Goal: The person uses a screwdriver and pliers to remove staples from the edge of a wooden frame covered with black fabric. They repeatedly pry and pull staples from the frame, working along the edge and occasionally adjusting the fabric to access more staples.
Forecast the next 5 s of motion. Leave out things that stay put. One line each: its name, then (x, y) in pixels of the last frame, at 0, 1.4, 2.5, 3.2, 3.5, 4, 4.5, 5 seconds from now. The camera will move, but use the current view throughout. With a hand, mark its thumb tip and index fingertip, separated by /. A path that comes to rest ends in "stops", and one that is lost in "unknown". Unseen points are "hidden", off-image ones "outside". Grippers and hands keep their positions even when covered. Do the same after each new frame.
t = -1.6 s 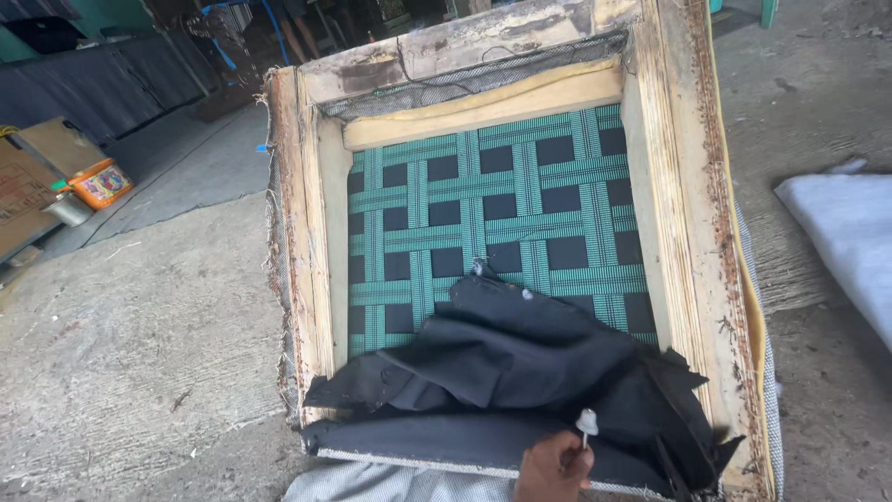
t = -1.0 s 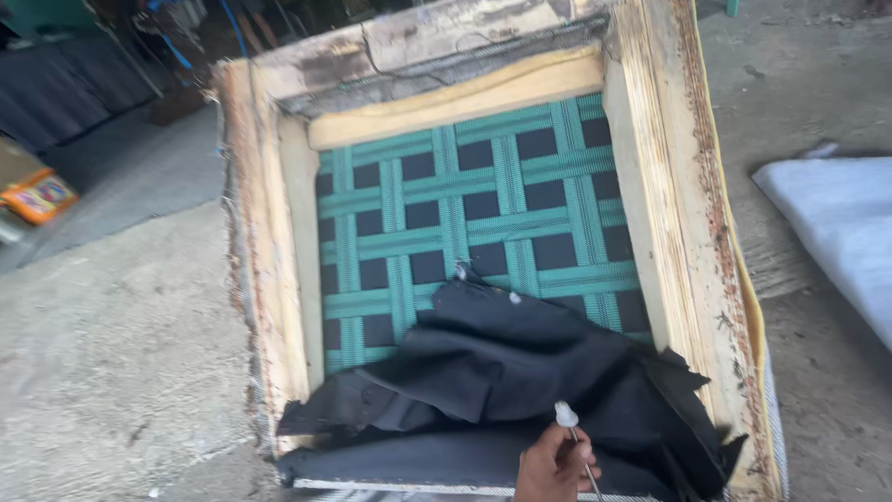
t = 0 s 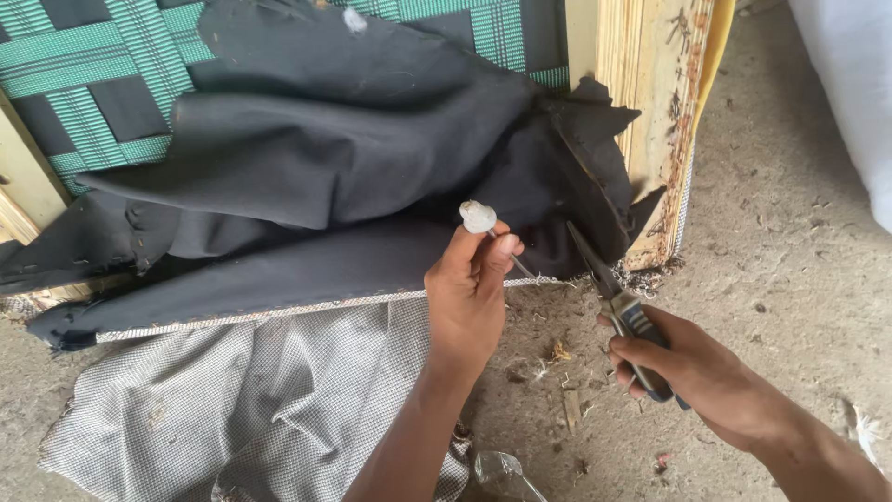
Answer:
screwdriver with white knob: (499, 243) hidden hidden hidden hidden (492, 252) (484, 235) (475, 210)
blue-handled needle-nose pliers: (627, 314) (486, 268) (496, 280) (480, 298) (454, 266) (416, 191) (449, 182) (474, 168)
left hand: (512, 237)/(510, 229) (503, 279)/(504, 267) (528, 296)/(523, 288) (519, 294)/(525, 293) (514, 285)/(514, 277) (515, 258)/(506, 248) (508, 237)/(499, 238) (493, 220)/(493, 219)
right hand: (611, 339)/(617, 357) (581, 318)/(471, 270) (585, 324)/(503, 294) (562, 331)/(459, 295) (551, 294)/(459, 268) (507, 242)/(388, 194) (518, 201)/(422, 149) (542, 225)/(479, 141)

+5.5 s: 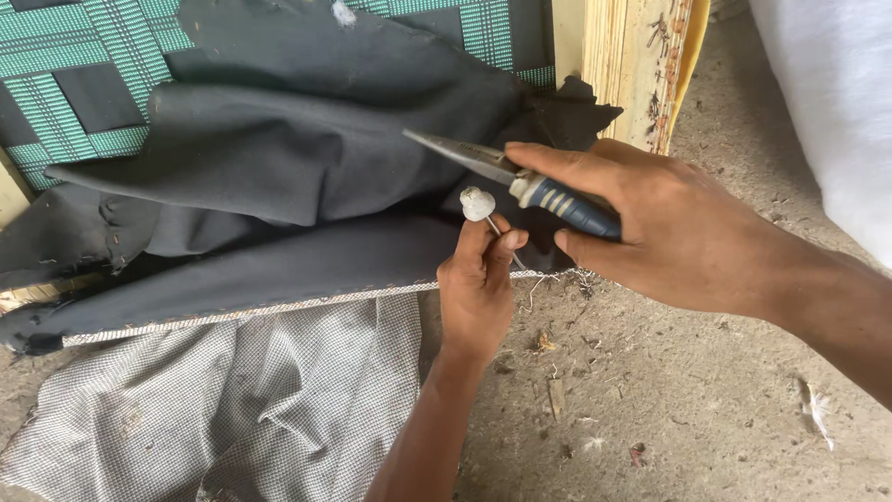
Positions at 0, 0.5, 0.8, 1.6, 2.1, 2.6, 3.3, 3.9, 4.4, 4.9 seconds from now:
screwdriver with white knob: (496, 230) (486, 240) (480, 236) (488, 221) (483, 231) (485, 240) (495, 241) (474, 235) (496, 243) (508, 235)
blue-handled needle-nose pliers: (523, 185) (453, 202) (443, 181) (446, 141) (480, 178) (448, 206) (437, 187) (669, 306) (648, 329) (617, 293)
left hand: (511, 233)/(509, 230) (501, 243)/(498, 243) (498, 238)/(496, 238) (501, 217)/(500, 222) (503, 233)/(502, 237) (505, 244)/(504, 246) (503, 245)/(503, 247) (503, 235)/(490, 237) (525, 241)/(508, 244) (526, 246)/(517, 233)
right hand: (570, 240)/(526, 154) (509, 191)/(399, 168) (510, 167)/(400, 147) (544, 162)/(442, 120) (549, 216)/(468, 151) (509, 167)/(387, 160) (529, 202)/(430, 164) (656, 355)/(658, 310) (637, 378)/(644, 340) (609, 354)/(630, 273)

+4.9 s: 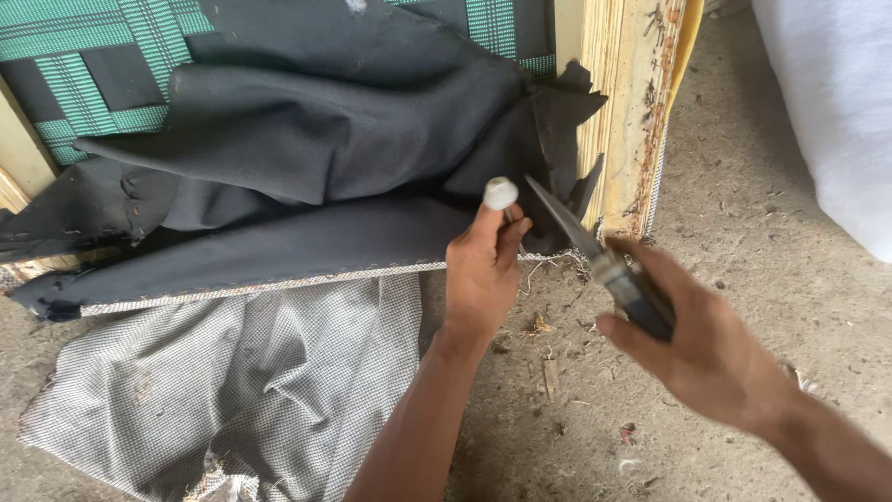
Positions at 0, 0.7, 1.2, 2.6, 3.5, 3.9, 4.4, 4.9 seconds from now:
screwdriver with white knob: (506, 213) (531, 208) (464, 210) (465, 211) (461, 209) (458, 210) (462, 206) (464, 205)
blue-handled needle-nose pliers: (609, 268) (534, 163) (663, 275) (667, 245) (654, 247) (670, 244) (645, 231) (642, 243)
left hand: (523, 223)/(515, 210) (538, 220)/(527, 217) (487, 216)/(486, 212) (487, 241)/(484, 237) (488, 237)/(484, 235) stops
right hand: (601, 324)/(622, 249) (564, 186)/(475, 101) (657, 336)/(630, 294) (711, 272)/(708, 269) (664, 259)/(672, 239) (693, 262)/(701, 262) (673, 256)/(688, 258) (656, 248)/(663, 229)

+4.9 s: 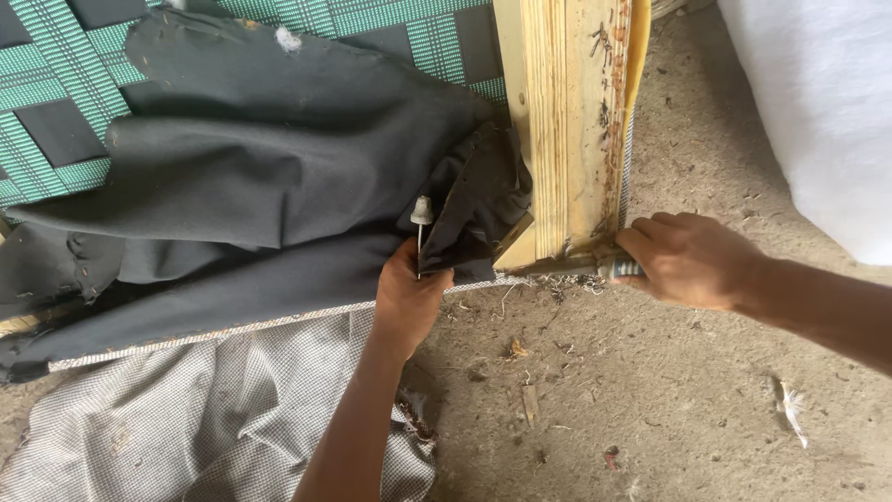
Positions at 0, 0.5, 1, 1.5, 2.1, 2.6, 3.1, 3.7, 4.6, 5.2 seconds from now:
screwdriver with white knob: (421, 240) (424, 244) (453, 336) (530, 212) (377, 297) (396, 320) (401, 325) (430, 311) (439, 286) (410, 278)
blue-handled needle-nose pliers: (608, 266) (634, 315) (628, 375) (648, 289) (644, 270) (646, 290) (627, 268) (638, 351) (624, 245) (662, 304)
black fabric: (283, 195) (281, 199) (292, 211) (304, 205) (302, 207) (297, 211) (294, 206) (291, 218) (292, 209) (300, 206)
left hand: (448, 264)/(448, 263) (445, 280)/(439, 266) (486, 316)/(470, 307) (579, 263)/(525, 234) (415, 310)/(383, 284) (424, 342)/(405, 334) (433, 347)/(412, 340) (480, 320)/(458, 318) (465, 293)/(450, 301) (457, 283)/(431, 274)
right hand: (621, 272)/(628, 251) (639, 355)/(645, 349) (627, 399)/(610, 396) (659, 320)/(671, 323) (659, 271)/(651, 261) (667, 321)/(677, 324) (644, 277)/(639, 265) (654, 363)/(647, 357) (635, 276)/(672, 274) (679, 322)/(675, 319)

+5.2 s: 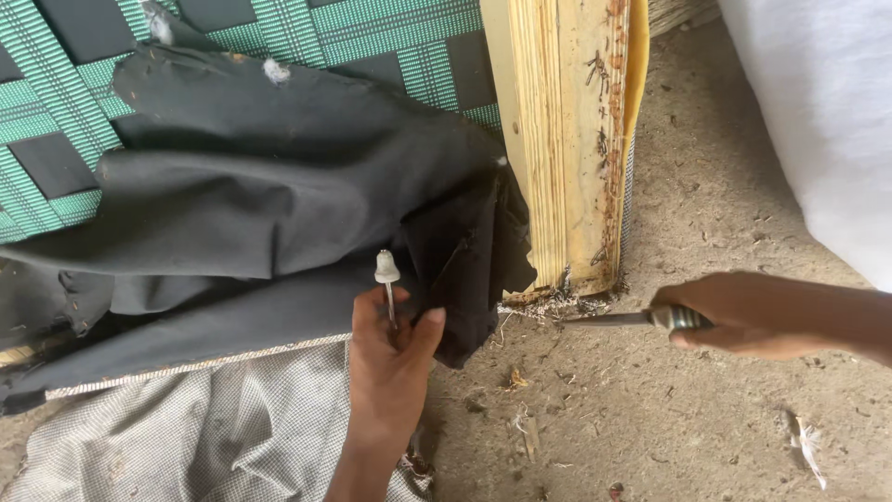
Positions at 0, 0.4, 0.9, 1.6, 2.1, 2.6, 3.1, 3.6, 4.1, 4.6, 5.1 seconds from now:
screwdriver with white knob: (392, 304) (523, 277) (490, 250) (502, 262) (497, 253) (502, 251) (497, 244) (493, 234) (493, 229) (483, 240) (506, 257)
blue-handled needle-nose pliers: (661, 318) (640, 328) (680, 379) (476, 212) (435, 91) (451, 133) (460, 182) (625, 189) (682, 299) (674, 315) (677, 319)
left hand: (439, 308)/(414, 298) (517, 275)/(541, 272) (494, 243)/(498, 232) (509, 258)/(512, 244) (503, 249)/(509, 244) (500, 240)/(505, 236) (499, 227)/(506, 233) (496, 218)/(499, 229) (496, 211)/(498, 222) (454, 181)/(459, 189) (461, 145)/(470, 181)
right hand: (678, 337)/(675, 334) (640, 370)/(648, 369) (686, 419)/(700, 423) (559, 217)/(457, 157) (521, 206)/(421, 115) (535, 178)/(429, 134) (536, 176)/(425, 148) (611, 274)/(622, 172) (659, 361)/(676, 283) (652, 368)/(665, 297) (657, 365)/(669, 316)

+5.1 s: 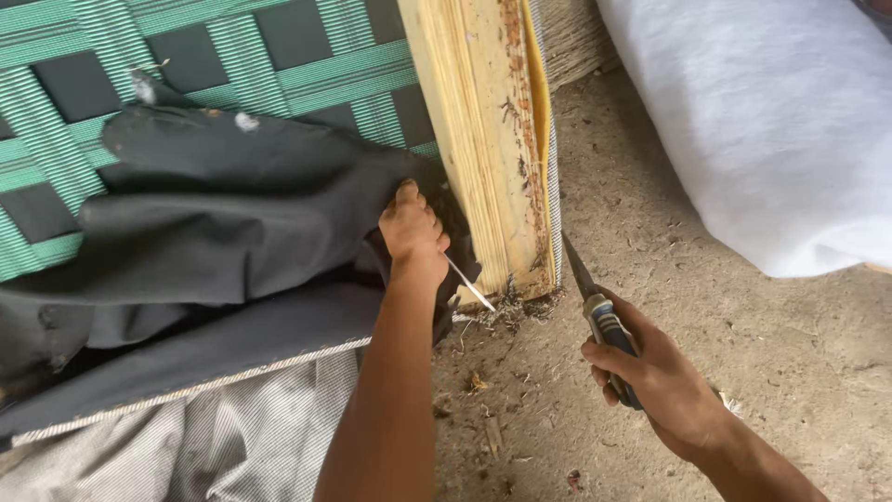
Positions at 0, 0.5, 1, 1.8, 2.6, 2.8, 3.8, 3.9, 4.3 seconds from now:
screwdriver with white knob: (456, 271) (437, 267) (405, 316) (453, 382) (433, 428) (432, 423) (494, 413) stops
blue-handled needle-nose pliers: (599, 311) (591, 347) (570, 328) (572, 305) (561, 283) (559, 305) (573, 296) (563, 294) (559, 289)
left hand: (410, 177)/(419, 207) (389, 178)/(393, 234) (437, 289)/(428, 337) (482, 368)/(469, 401) (434, 333)/(435, 364) (427, 338)/(424, 359) (479, 301)/(482, 331) (480, 310)/(481, 332) (479, 325)/(477, 336)
right hand: (584, 349)/(596, 310) (599, 395)/(585, 355) (593, 349)/(556, 327) (597, 308)/(586, 320) (572, 270)/(566, 262) (570, 310)/(569, 304) (597, 324)/(604, 322) (583, 316)/(595, 317) (583, 279)/(567, 271)

